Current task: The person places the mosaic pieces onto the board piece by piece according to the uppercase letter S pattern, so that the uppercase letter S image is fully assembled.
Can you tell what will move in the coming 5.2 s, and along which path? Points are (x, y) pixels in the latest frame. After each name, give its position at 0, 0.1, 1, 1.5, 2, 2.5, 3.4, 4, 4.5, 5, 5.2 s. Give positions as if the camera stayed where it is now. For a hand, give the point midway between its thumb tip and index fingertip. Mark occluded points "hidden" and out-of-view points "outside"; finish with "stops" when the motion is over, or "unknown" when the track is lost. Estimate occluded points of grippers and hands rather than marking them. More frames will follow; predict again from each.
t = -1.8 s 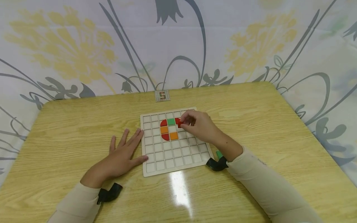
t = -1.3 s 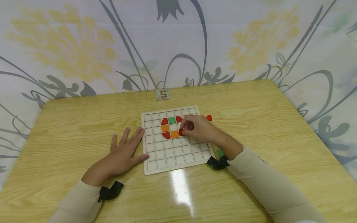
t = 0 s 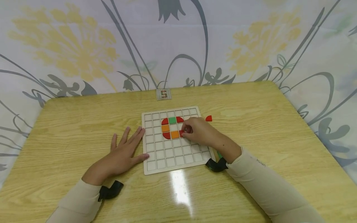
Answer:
orange square tile: hidden hidden (211, 131) (211, 131) (211, 130) (211, 130) (204, 126) (191, 127) (185, 134) (184, 140) (185, 141)
right hand: (183, 135) (183, 135) (207, 116) (212, 127) (212, 132) (212, 132) (204, 128) (193, 130) (187, 136) (185, 141) (186, 142)

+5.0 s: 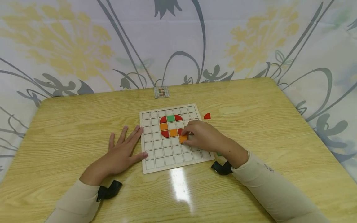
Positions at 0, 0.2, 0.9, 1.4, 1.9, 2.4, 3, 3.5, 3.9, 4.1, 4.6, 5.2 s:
right hand: (184, 140) (184, 140) (185, 141) (184, 140) (193, 126) (204, 117) (206, 120) (208, 119) (208, 120) (209, 121) (209, 121) (203, 123)

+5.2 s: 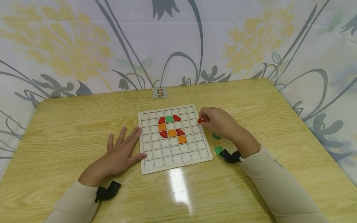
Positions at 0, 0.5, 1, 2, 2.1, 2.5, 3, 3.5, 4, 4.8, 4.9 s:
red quarter-circle tile: (201, 121) (192, 131) (187, 141) (185, 149) (185, 149) (184, 151) (183, 149) stops
right hand: (202, 123) (192, 134) (188, 143) (187, 150) (186, 150) (186, 152) (185, 149) (187, 145) (210, 131) (220, 150) (221, 151)

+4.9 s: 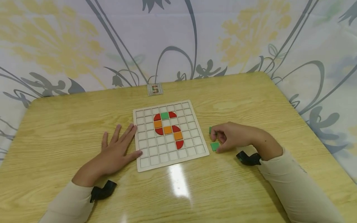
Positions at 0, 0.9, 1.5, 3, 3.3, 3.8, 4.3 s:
light green square tile: (215, 146) (209, 140) (177, 139) (171, 147) stops
right hand: (217, 147) (209, 142) (179, 141) (179, 140) (193, 135) (209, 128) (212, 131)

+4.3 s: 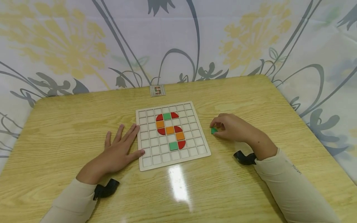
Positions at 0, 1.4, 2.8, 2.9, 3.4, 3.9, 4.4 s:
dark green quarter-circle tile: (214, 131) (171, 134) (163, 146) stops
right hand: (213, 132) (174, 138) (163, 145) (163, 145) stops

